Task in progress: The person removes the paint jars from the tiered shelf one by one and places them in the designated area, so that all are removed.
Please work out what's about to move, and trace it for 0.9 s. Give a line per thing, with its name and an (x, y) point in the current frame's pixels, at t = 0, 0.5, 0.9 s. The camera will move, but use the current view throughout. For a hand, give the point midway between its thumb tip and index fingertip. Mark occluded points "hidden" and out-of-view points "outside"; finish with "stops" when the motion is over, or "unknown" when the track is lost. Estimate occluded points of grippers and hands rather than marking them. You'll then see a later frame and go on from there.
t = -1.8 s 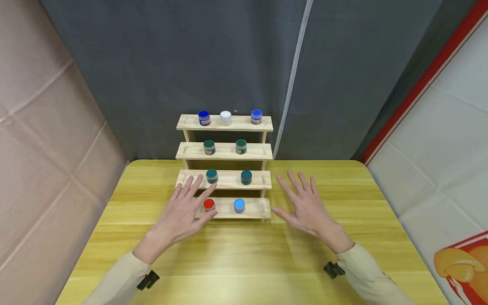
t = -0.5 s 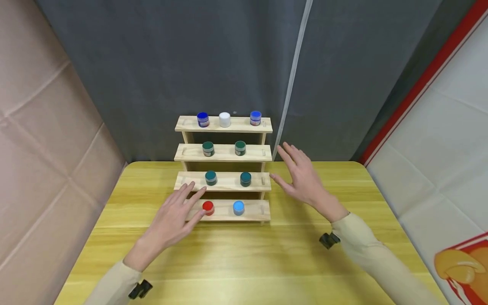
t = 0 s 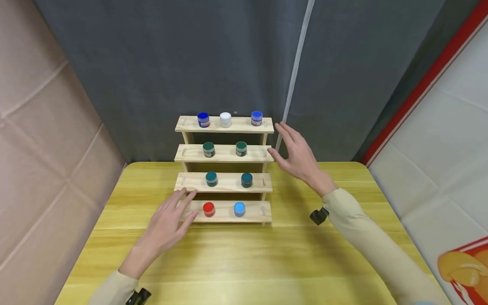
left hand: (194, 203) (181, 204) (176, 204)
right hand: (272, 137) (263, 123) (258, 118)

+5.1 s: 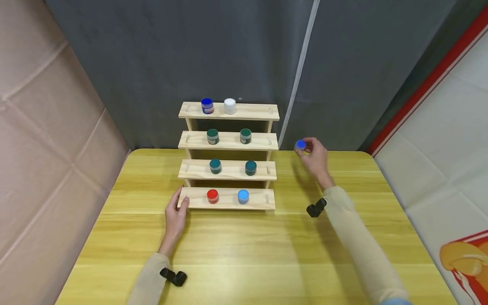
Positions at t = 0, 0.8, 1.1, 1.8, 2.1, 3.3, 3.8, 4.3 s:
medium blue paint jar: (300, 147) (294, 158) (293, 163) (292, 169) (292, 170) (292, 170) (292, 170) hidden
right hand: (301, 146) (295, 158) (294, 162) (293, 168) (293, 168) (302, 122) (295, 103) (279, 94)

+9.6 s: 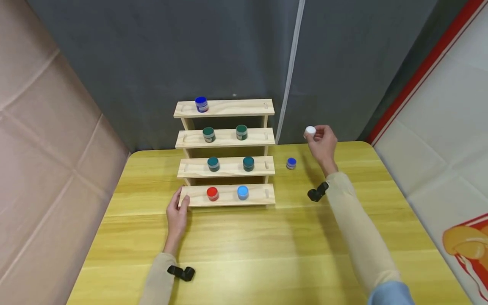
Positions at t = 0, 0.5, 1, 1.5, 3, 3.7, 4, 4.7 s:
white paint jar: (310, 132) (310, 145) (309, 155) (306, 160) (302, 163) hidden hidden hidden
right hand: (312, 130) (313, 144) (310, 154) (309, 160) (304, 143) (289, 121) (276, 110) (242, 96)

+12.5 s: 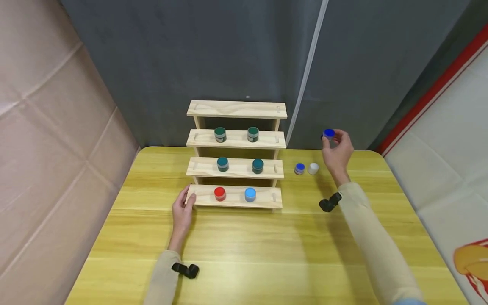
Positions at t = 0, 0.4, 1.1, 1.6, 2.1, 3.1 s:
dark blue paint jar: hidden (334, 142) (338, 158) (331, 166) (329, 169) (327, 169)

